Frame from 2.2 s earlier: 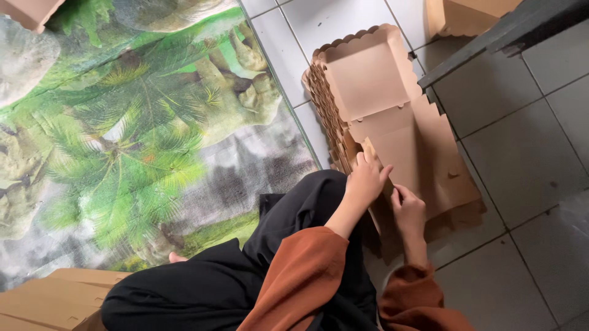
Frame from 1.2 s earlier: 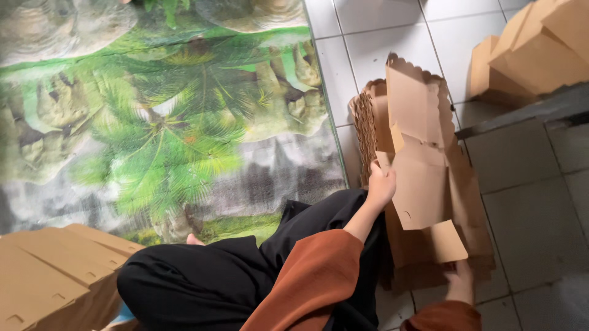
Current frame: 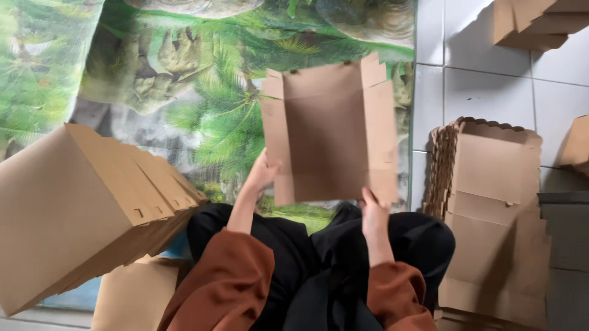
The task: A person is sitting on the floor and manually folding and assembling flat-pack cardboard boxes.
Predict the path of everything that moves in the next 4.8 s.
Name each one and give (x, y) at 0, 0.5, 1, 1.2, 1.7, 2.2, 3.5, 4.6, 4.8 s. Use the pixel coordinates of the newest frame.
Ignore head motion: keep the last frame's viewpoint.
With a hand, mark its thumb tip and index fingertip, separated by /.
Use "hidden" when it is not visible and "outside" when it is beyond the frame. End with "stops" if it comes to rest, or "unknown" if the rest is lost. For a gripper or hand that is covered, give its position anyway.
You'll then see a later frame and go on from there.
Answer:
brown cardboard box blank with scalloped lid: (329, 129) (321, 93) (302, 78) (293, 106) stops
left hand: (283, 167)/(278, 145) (275, 128)/(265, 100) (262, 144)/(252, 122) (264, 161)/(261, 141) (260, 144)/(256, 130) (320, 182)/(326, 170) (317, 193)/(329, 174) (323, 182)/(330, 168) (321, 193)/(325, 178)
right hand: (359, 183)/(376, 186) (367, 151)/(383, 150) (343, 165)/(350, 156) (337, 179)/(345, 174) (333, 190)/(334, 162) (332, 196)/(324, 175) (341, 198)/(334, 180) (338, 186)/(330, 168) (336, 182)/(330, 165)

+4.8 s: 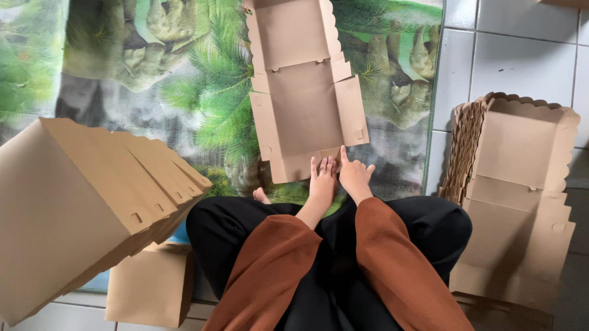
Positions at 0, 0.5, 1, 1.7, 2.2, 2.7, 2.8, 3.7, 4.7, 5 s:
left hand: (332, 177)/(335, 161) (332, 177)/(338, 162) (320, 188)/(327, 172) (259, 177)/(259, 166) (294, 187)/(296, 171) (292, 190)/(292, 178) (293, 190)/(292, 178) (291, 189)/(290, 178) (292, 189)/(288, 167) (300, 183)/(290, 163)
right hand: (348, 168)/(342, 148) (354, 183)/(346, 161) (356, 197)/(349, 173) (340, 199)/(323, 193) (336, 196)/(315, 182) (309, 195)/(290, 174) (305, 190)/(289, 173) (293, 180)/(288, 164) (306, 182)/(299, 181) (313, 161)/(314, 161)

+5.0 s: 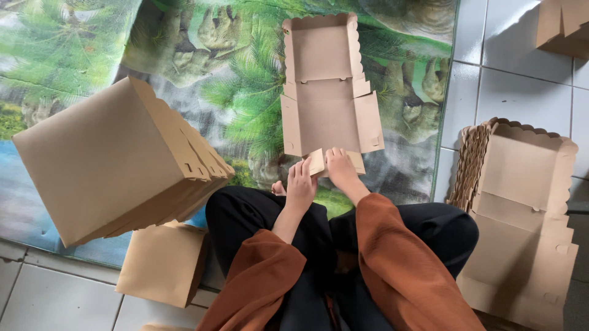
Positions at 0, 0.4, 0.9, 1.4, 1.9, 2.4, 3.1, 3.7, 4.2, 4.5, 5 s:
brown cardboard box blank with scalloped lid: (327, 96) (329, 95) (331, 97) (332, 101) (336, 103) (335, 106) stops
left hand: (316, 179)/(309, 158) (326, 186)/(307, 154) (309, 172)/(306, 161) (296, 173)/(297, 178) (309, 175)/(314, 182) (326, 169)/(328, 159) (334, 189)/(332, 165) (334, 192)/(331, 165) (333, 192)/(331, 164) (330, 190)/(332, 164) (312, 176)/(306, 167)
right hand: (329, 162)/(329, 162) (361, 165)/(362, 158) (365, 159)/(370, 161) (382, 165)/(410, 159) (354, 176)/(346, 170) (345, 161)/(345, 157) (339, 167)/(347, 149) (347, 178)/(339, 160) (391, 175)/(387, 151) (390, 173)/(389, 150) (353, 179)/(350, 176)

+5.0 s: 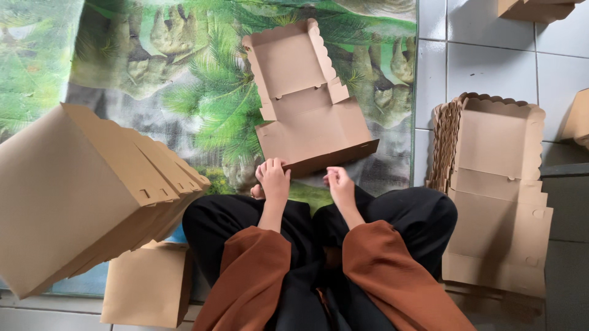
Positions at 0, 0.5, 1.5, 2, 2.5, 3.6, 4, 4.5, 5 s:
brown cardboard box blank with scalloped lid: (306, 103) (309, 107) (288, 129) (286, 126) (291, 137) stops
left hand: (290, 174)/(282, 165) (317, 191)/(315, 191) (298, 186)/(306, 171) (280, 180)/(288, 169) (295, 171)/(298, 170) (314, 182)/(315, 165) (309, 186)/(314, 164) (199, 85)/(125, 59) (307, 181)/(312, 162)
right hand: (330, 173)/(327, 170) (324, 179)/(342, 169) (363, 157)/(365, 144) (322, 173)/(318, 171) (338, 159)/(336, 160) (324, 180)/(318, 166) (329, 170)/(331, 157) (331, 182)/(330, 160) (333, 181)/(320, 161)

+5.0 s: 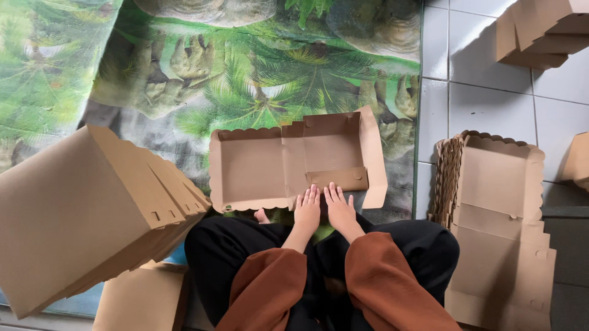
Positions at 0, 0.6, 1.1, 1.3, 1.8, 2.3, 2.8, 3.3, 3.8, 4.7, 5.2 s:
brown cardboard box blank with scalloped lid: (298, 163) (299, 162) (299, 163) (299, 163) (303, 166) (307, 167) (309, 167) (309, 166) (310, 156) (312, 140) (336, 145)
left hand: (312, 209)/(318, 190) (313, 209)/(319, 190) (307, 219)/(315, 191) (300, 218)/(309, 194) (302, 201)/(301, 201) (303, 202)/(303, 199) (303, 211)/(307, 196) (298, 221)/(304, 193) (303, 206)/(308, 185) (302, 185)/(310, 168) (285, 207)/(289, 196)
right hand: (337, 210)/(326, 189) (338, 202)/(335, 187) (341, 209)/(329, 190) (354, 205)/(345, 185) (352, 204)/(352, 184) (321, 224)/(308, 202) (314, 214)/(305, 197) (319, 219)/(308, 193) (321, 201)/(309, 183) (321, 186)/(313, 168) (356, 189)/(350, 174)

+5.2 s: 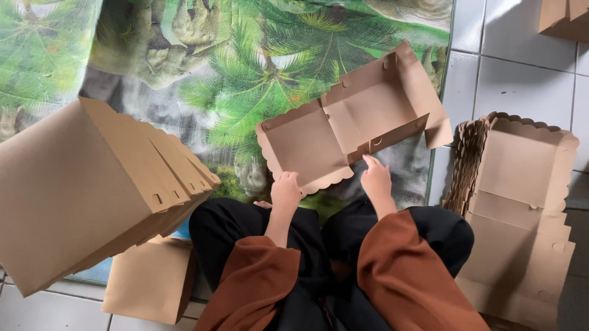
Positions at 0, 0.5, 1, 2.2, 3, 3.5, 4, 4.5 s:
brown cardboard box blank with scalloped lid: (350, 124) (348, 123) (348, 121) (348, 125) (350, 125) (345, 130) (339, 128) (322, 110)
left hand: (294, 187)/(298, 176) (283, 201)/(286, 185) (296, 186)/(297, 174) (297, 197)/(300, 179) (299, 202)/(302, 178) (296, 186)/(294, 184) (310, 199)/(307, 198) (321, 189)/(326, 185)
right hand: (369, 171)/(363, 155) (313, 202)/(304, 187) (314, 198)/(305, 171) (341, 187)/(334, 162) (311, 201)/(303, 184) (327, 197)/(316, 191) (314, 198)/(324, 185) (323, 190)/(332, 174)

